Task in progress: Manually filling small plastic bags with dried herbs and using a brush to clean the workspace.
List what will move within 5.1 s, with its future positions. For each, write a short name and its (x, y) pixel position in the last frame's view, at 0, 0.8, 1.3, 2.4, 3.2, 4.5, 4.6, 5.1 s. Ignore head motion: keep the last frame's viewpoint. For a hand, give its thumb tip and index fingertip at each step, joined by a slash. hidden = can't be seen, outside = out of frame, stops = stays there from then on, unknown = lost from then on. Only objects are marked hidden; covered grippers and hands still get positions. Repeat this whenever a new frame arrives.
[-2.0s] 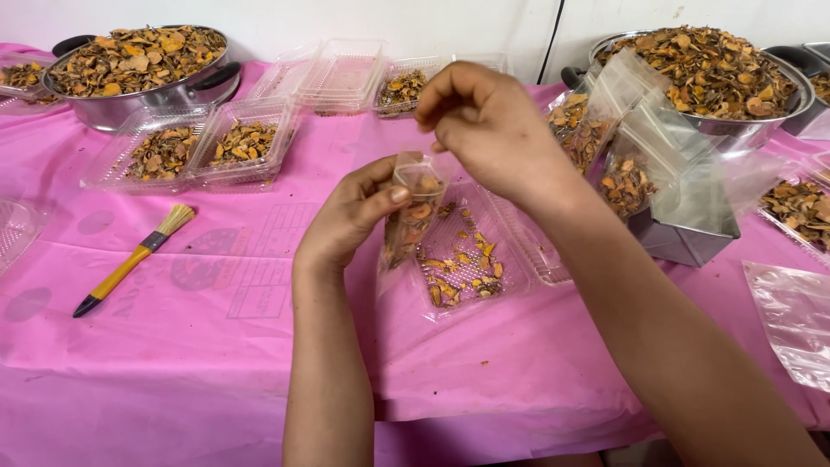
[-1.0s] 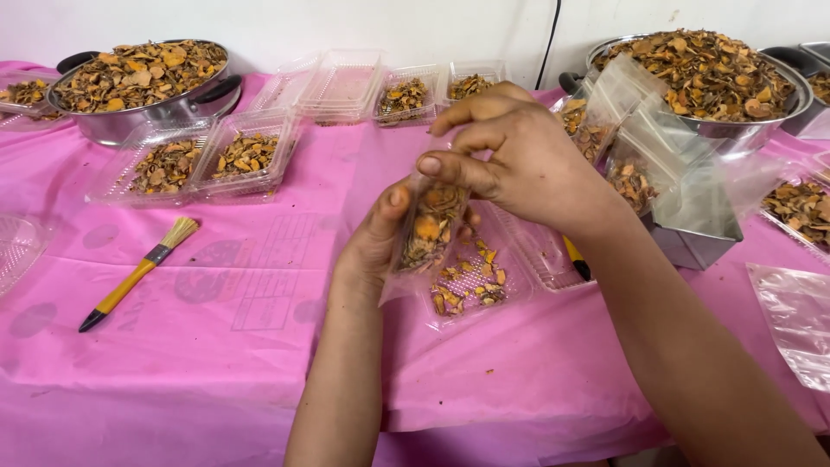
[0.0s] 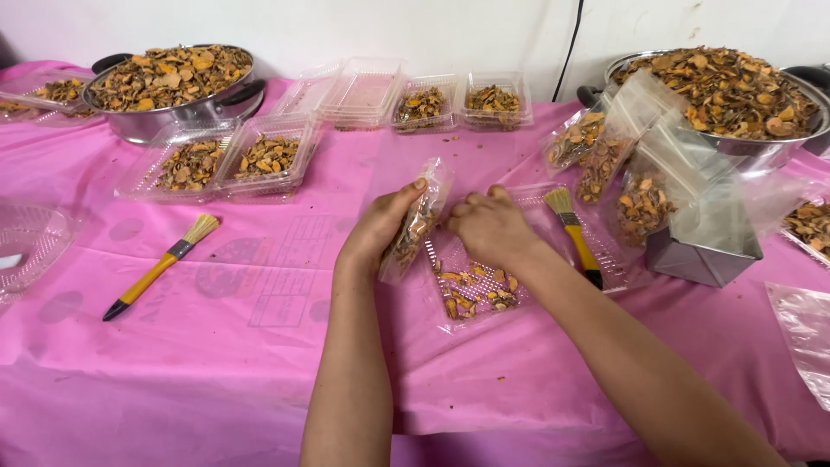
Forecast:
small zip bag of dried herbs: (415, 223) (414, 223) (420, 214) (425, 211) (422, 212) (429, 218) (435, 213) (437, 213)
left hand: (438, 180)/(432, 198) (432, 176)/(427, 198) (439, 177)/(429, 200) (440, 178)/(430, 198) (439, 180)/(428, 203) (449, 182)/(435, 207) (457, 183)/(435, 198) (458, 186)/(432, 195)
right hand: (464, 235)/(455, 236) (487, 223)/(476, 226) (493, 246)/(484, 248) (462, 228)/(443, 227) (484, 267)/(465, 262) (509, 253)/(486, 240) (503, 255)/(487, 247) (484, 279)/(477, 279)

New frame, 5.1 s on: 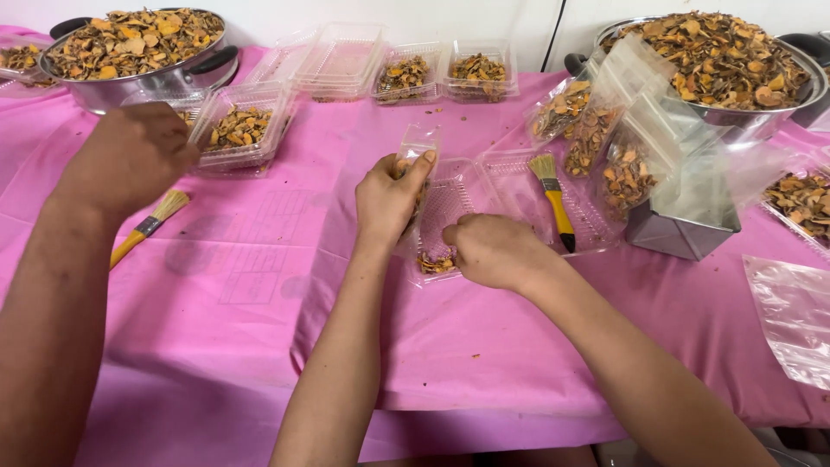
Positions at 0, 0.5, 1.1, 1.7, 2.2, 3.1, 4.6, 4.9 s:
small zip bag of dried herbs: (416, 184) (414, 184) (411, 179) (402, 186) (416, 179) (408, 202) stops
left hand: (436, 156)/(412, 166) (432, 154)/(412, 167) (429, 152)/(412, 169) (434, 187)/(418, 136) (446, 192)/(429, 134) (419, 164)/(426, 175) (424, 161)/(427, 179) (425, 160)/(428, 179)
right hand: (464, 252)/(457, 252) (429, 267)/(451, 242) (461, 273)/(454, 257) (482, 180)/(468, 155) (444, 142)/(447, 120) (491, 245)/(483, 242) (468, 242)/(452, 238) (487, 250)/(485, 253)

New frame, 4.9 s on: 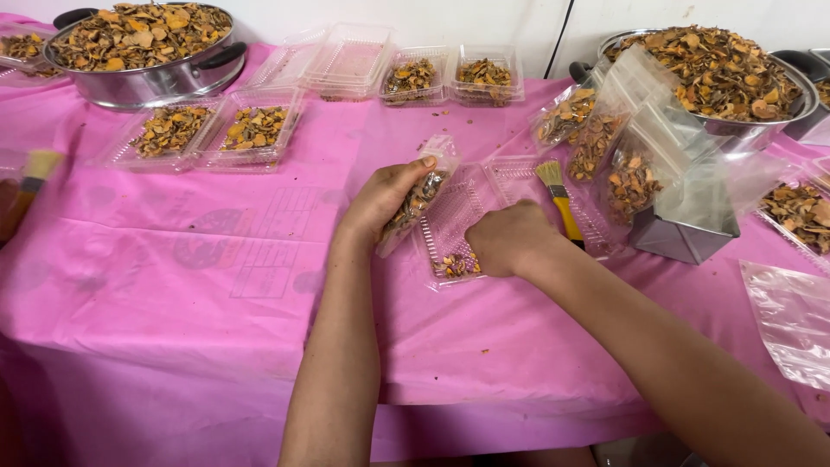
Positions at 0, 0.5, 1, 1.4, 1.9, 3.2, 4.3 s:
open clear plastic clamshell tray: (499, 218) (499, 218) (499, 218) (499, 218) (499, 218) (502, 218) (510, 235)
right hand: (491, 250)/(488, 253) (471, 255)/(456, 263) (475, 258)/(468, 263) (487, 252)/(486, 254) (479, 229)/(473, 229) (464, 274)/(440, 248) (423, 280)/(420, 254)

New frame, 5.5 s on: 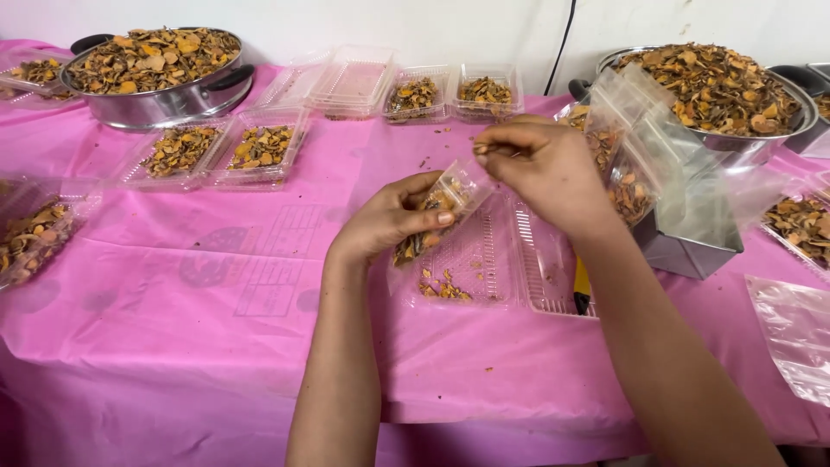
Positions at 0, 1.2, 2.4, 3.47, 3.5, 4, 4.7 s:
small zip bag of dried herbs: (434, 218) (427, 217) (421, 202) (421, 200) (420, 200) (405, 190) (420, 205)
open clear plastic clamshell tray: (516, 252) (517, 257) (512, 260) (515, 272) (514, 271) (539, 247) (528, 252)
left hand: (456, 220)/(451, 176) (445, 185)/(440, 204) (432, 166)/(428, 192) (428, 172)/(427, 193) (428, 172)/(427, 192) (408, 159)/(414, 163) (451, 208)/(433, 159)
right hand: (485, 171)/(474, 145) (458, 298)/(441, 289) (423, 296)/(409, 276) (430, 310)/(414, 310) (430, 310)/(414, 311) (454, 262)/(444, 260) (458, 163)/(443, 158)

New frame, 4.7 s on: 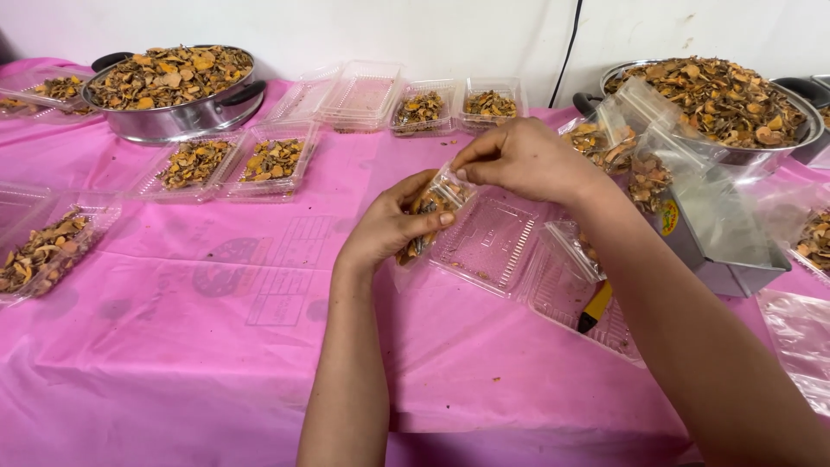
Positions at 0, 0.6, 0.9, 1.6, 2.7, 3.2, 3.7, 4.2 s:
small zip bag of dried herbs: (429, 215) (421, 228) (422, 233) (424, 242) (417, 284) (418, 249) (414, 243) (415, 239)
open clear plastic clamshell tray: (536, 262) (539, 258) (540, 261) (538, 283) stops
filled zip bag of dried herbs: (584, 246) (584, 246) (584, 246) (584, 246) (658, 206) (670, 200) stops
filled zip bag of dried herbs: (601, 163) (601, 163) (601, 163) (601, 163) (601, 163) (527, 198) (520, 195) (542, 163)
left hand: (460, 218)/(442, 170) (433, 194)/(440, 203) (436, 203)/(444, 214) (425, 218)/(441, 219) (454, 263)/(452, 267) (392, 244)/(448, 225) (391, 230)/(449, 214) (395, 224)/(452, 212)
right hand: (466, 174)/(452, 169) (459, 270)/(442, 263) (451, 274)/(438, 271) (518, 196)/(496, 178) (687, 178)/(689, 153) (531, 208)/(516, 181) (514, 218)/(500, 178) (538, 170)/(548, 175)

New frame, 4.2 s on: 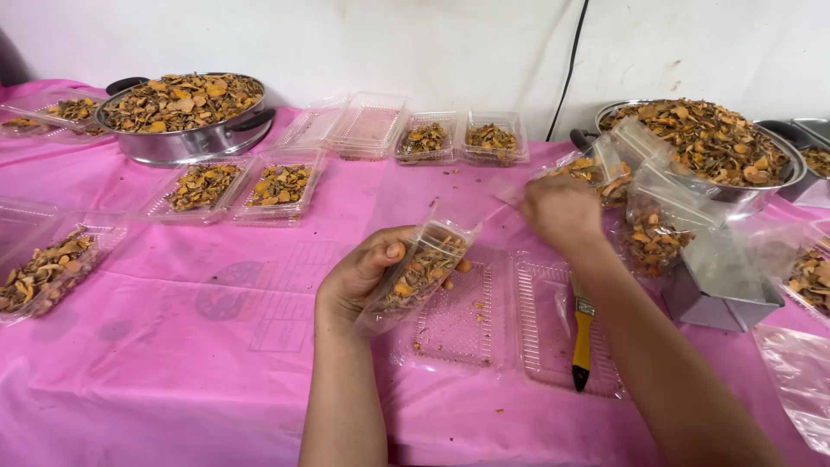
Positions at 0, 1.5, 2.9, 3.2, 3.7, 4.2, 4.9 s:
small zip bag of dried herbs: (419, 270) (444, 280) (481, 274) (475, 279) (491, 255) (492, 269) (488, 268)
filled zip bag of dried herbs: (538, 197) (609, 199) (617, 203) stops
left hand: (400, 256)/(454, 244) (446, 258)/(475, 254) (485, 229)/(498, 225) (489, 234)/(501, 230) (466, 217)/(476, 213) (497, 232)/(495, 222) (477, 221)/(477, 220)
right hand: (535, 203)/(544, 208) (641, 201)/(666, 154) (526, 236)/(511, 258) (507, 256)/(526, 282) (515, 226)/(515, 204) (501, 231)/(499, 217) (515, 224)/(507, 219)

